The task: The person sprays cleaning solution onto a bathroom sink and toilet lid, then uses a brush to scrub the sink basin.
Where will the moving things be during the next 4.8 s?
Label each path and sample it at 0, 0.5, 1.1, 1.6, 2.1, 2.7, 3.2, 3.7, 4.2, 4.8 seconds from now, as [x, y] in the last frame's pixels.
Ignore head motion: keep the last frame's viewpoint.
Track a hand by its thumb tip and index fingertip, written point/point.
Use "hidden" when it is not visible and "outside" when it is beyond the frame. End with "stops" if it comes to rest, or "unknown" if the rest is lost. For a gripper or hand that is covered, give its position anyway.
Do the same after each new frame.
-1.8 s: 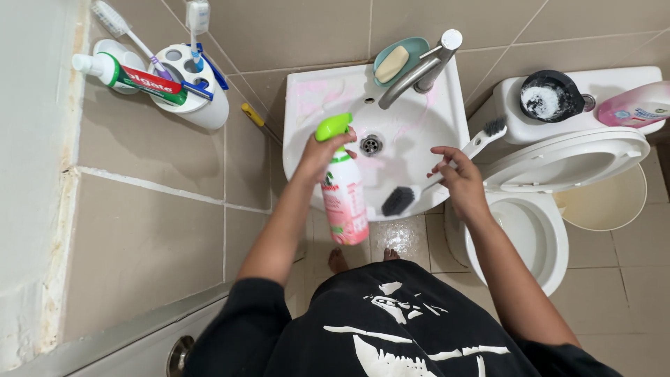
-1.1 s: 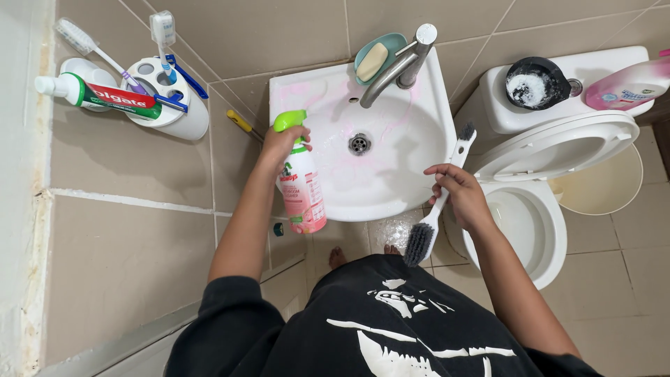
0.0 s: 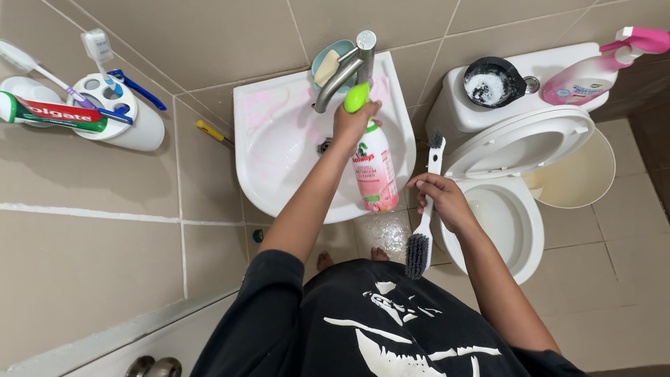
spray bottle with green trigger: [372, 157] [341, 175] [380, 179] [355, 252] [275, 281] [284, 296] [325, 286] [269, 262] [259, 256] [341, 272]
white double-ended scrub brush: [428, 205] [441, 201] [453, 201] [445, 214] [400, 235] [386, 233] [412, 240] [414, 246] [404, 247] [418, 249]
left hand: [378, 105]/[374, 104] [350, 123]/[343, 127] [396, 127]/[390, 132] [382, 203]/[378, 204] [279, 230]/[277, 231] [297, 255]/[293, 253] [347, 272]/[333, 256] [263, 219]/[261, 222] [254, 212]/[251, 218] [362, 245]/[355, 237]
right hand: [419, 185]/[410, 189] [429, 180]/[420, 187] [436, 182]/[430, 192] [429, 195]/[424, 204] [383, 219]/[379, 227] [381, 234]/[369, 222] [409, 244]/[398, 227] [409, 250]/[399, 233] [399, 249]/[389, 234] [421, 249]/[404, 238]

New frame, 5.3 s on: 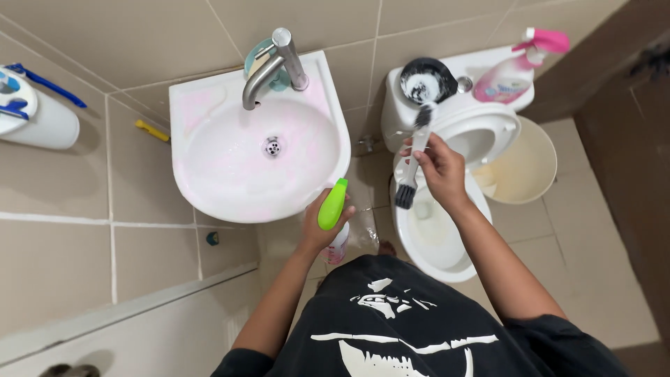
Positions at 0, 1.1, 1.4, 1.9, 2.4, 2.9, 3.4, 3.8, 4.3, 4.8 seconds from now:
spray bottle with green trigger: [336, 228] [292, 220] [325, 218] [406, 231] [438, 261] [434, 270] [437, 269] [449, 271] [437, 263] [433, 237]
white double-ended scrub brush: [416, 155] [280, 164] stops
white toilet lid: [471, 139] [471, 139] [453, 132] [462, 191] [445, 208] [462, 211] stops
white toilet seat ring: [468, 146] [468, 146] [450, 134] hidden hidden hidden hidden hidden hidden hidden
left hand: [354, 209]/[345, 196] [312, 208]/[303, 195] [347, 211]/[341, 194] [426, 230]/[422, 213] [464, 269]/[457, 255] [454, 276]/[455, 265] [462, 280]/[459, 266] [461, 281]/[458, 270] [456, 263]/[453, 252] [459, 234]/[452, 225]
right hand: [416, 151]/[415, 129] [335, 141]/[325, 132] [445, 131]/[457, 102] [487, 214]/[502, 214] [488, 270]/[476, 269] [489, 272]/[467, 271] [490, 274]/[475, 279] [470, 295]/[465, 294] [458, 305]/[455, 302] [459, 310]/[457, 306]

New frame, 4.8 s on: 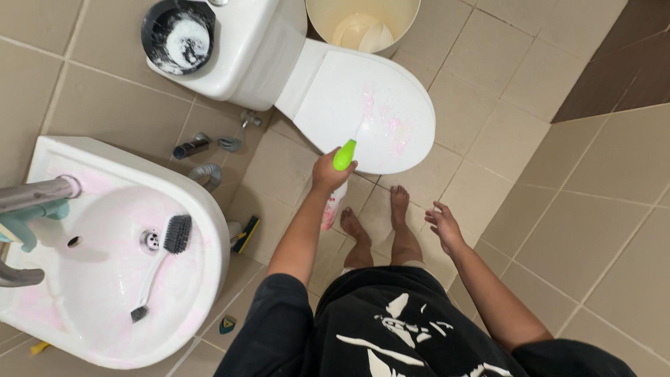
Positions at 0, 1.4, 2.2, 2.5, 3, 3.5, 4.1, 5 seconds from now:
spray bottle with green trigger: [336, 188] [306, 215] [348, 233] [384, 220] [324, 177] [290, 175] [270, 146] [292, 115]
left hand: [357, 162]/[346, 156] [314, 188]/[308, 182] [364, 223]/[357, 212] [400, 220]/[393, 206] [329, 139]/[324, 142] [287, 136]/[279, 136] [271, 125]/[260, 126] [297, 98]/[284, 93]
right hand: [433, 210]/[434, 202] [423, 212]/[426, 202] [427, 215]/[430, 206] [426, 215]/[429, 205] [430, 204]/[432, 194] [416, 183]/[418, 172] [418, 180]/[420, 170] [425, 181]/[427, 172]

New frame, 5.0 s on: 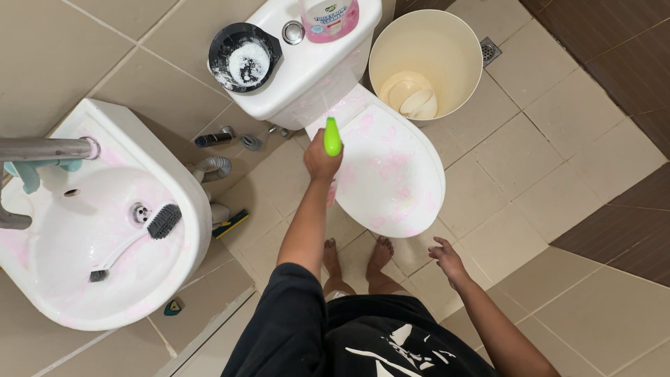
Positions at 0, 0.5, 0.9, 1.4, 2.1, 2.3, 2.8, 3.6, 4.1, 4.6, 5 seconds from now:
spray bottle with green trigger: [332, 157] [343, 152] [321, 182] [267, 211] [260, 208] [255, 203] [244, 182] [290, 108] [307, 121] [295, 130] [289, 128]
spray bottle with pink trigger: [330, 17] [330, 17] [330, 17] [330, 17] [330, 17] [330, 17] [330, 17] [374, 37] [412, 76] [363, 27] outside
left hand: [341, 144]/[330, 136] [352, 142]/[343, 132] [330, 160]/[320, 154] [258, 184]/[250, 178] [250, 181]/[249, 173] [246, 181]/[243, 174] [253, 165]/[240, 153] [307, 85]/[292, 77] [325, 81]/[311, 82] [316, 108]/[300, 98] [307, 101]/[296, 100]
right hand: [431, 248]/[434, 238] [431, 247]/[434, 238] [413, 225]/[409, 220] [258, 176]/[255, 173] [238, 175]/[251, 179] [232, 174]/[246, 182] [293, 135]/[296, 131] [353, 36]/outside [400, 74]/[429, 44] [349, 23]/outside outside

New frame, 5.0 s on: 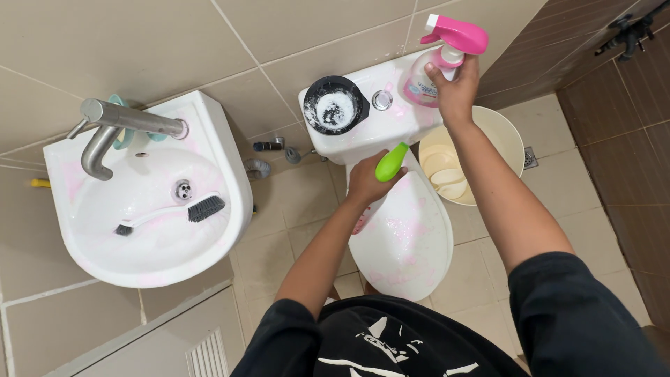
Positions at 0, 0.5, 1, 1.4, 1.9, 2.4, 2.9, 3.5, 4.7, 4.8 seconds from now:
spray bottle with green trigger: [379, 183] [344, 207] [337, 223] [341, 234] [351, 213] [335, 224] [314, 256] [370, 231] [385, 252] [386, 251]
white toilet lid: [401, 235] [401, 235] [401, 235] [401, 235] [401, 235] [400, 236] [390, 180] [380, 173] stops
spray bottle with pink trigger: [434, 71] [418, 73] [413, 93] stops
left hand: [408, 171]/[394, 163] [367, 201]/[356, 190] [357, 216]/[347, 203] [363, 203]/[355, 206] [371, 180]/[362, 189] [353, 203]/[346, 202] [327, 252]/[320, 234] [386, 230]/[384, 215] [396, 253]/[392, 238] [395, 253]/[391, 241]
right hand: [429, 65]/[456, 38] [413, 71]/[435, 46] [430, 135]/[458, 115] [419, 271]/[433, 274] [429, 272]/[434, 282] [437, 286]/[436, 291] [438, 160]/[434, 166] [432, 205]/[423, 199] [442, 293]/[433, 288] [444, 293]/[435, 288]

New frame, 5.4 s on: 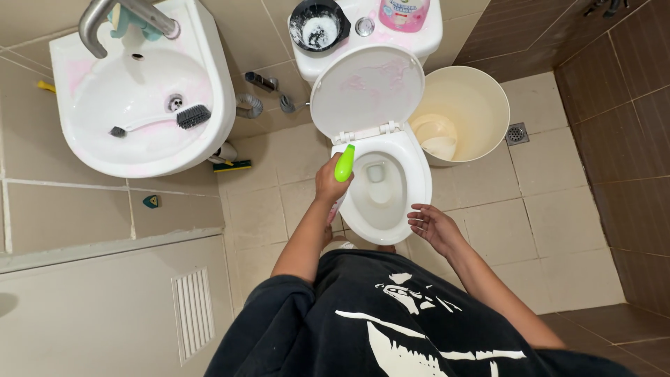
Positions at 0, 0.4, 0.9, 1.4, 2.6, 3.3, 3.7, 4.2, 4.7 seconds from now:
spray bottle with green trigger: [339, 180] [316, 189] [329, 201] [355, 196] [351, 198] [348, 195] [348, 170] [349, 155] [374, 148]
left hand: [350, 172]/[346, 158] [324, 168]/[316, 160] [339, 167]/[329, 163] [371, 161]/[359, 160] [354, 162]/[346, 165] [354, 166]/[347, 167] [353, 145]/[346, 144] [354, 126]/[346, 128] [390, 118]/[379, 119]
right hand: [424, 209]/[414, 206] [408, 209]/[398, 208] [329, 217]/[339, 180] [349, 211]/[359, 186] [349, 215]/[350, 186] [345, 217]/[347, 187] [345, 197]/[348, 162] [346, 182]/[349, 145] [366, 173]/[376, 139]

